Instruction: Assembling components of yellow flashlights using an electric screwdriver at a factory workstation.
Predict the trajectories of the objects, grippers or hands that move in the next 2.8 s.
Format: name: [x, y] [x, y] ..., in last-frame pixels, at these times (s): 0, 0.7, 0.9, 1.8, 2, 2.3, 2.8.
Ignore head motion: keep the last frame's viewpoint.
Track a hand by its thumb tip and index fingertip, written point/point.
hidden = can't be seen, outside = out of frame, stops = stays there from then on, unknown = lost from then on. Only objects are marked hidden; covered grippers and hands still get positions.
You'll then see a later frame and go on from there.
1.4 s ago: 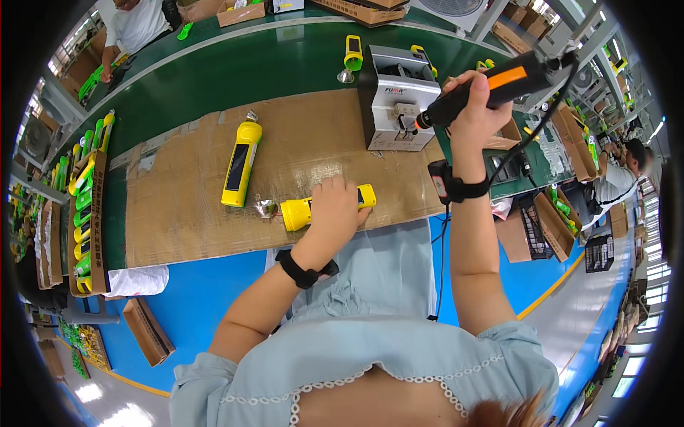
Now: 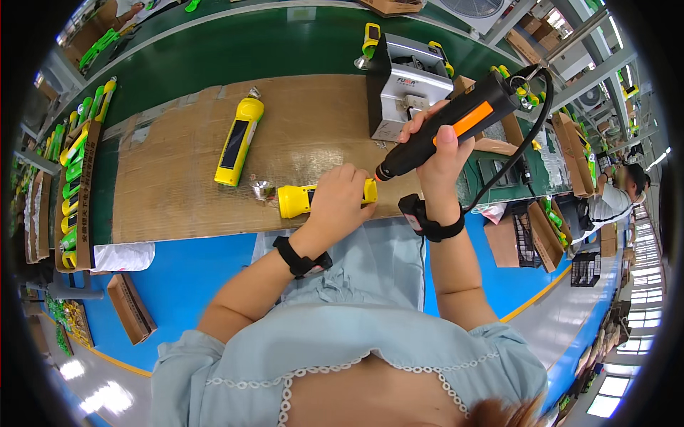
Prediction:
black and orange electric screwdriver: [451, 124] [427, 130] [430, 135] [481, 64] [474, 100] [455, 154] [420, 127]
left hand: [372, 203]/[368, 180] [379, 203]/[369, 179] [378, 204]/[371, 180] [365, 192]/[364, 169] [323, 201]/[316, 175] [332, 208]/[322, 180] [339, 195]/[328, 170]
right hand: [445, 127]/[430, 110] [424, 144]/[415, 120] [422, 145]/[413, 121] [462, 49]/[464, 58] [473, 84]/[460, 85] [447, 166]/[424, 121] [386, 130]/[394, 111]

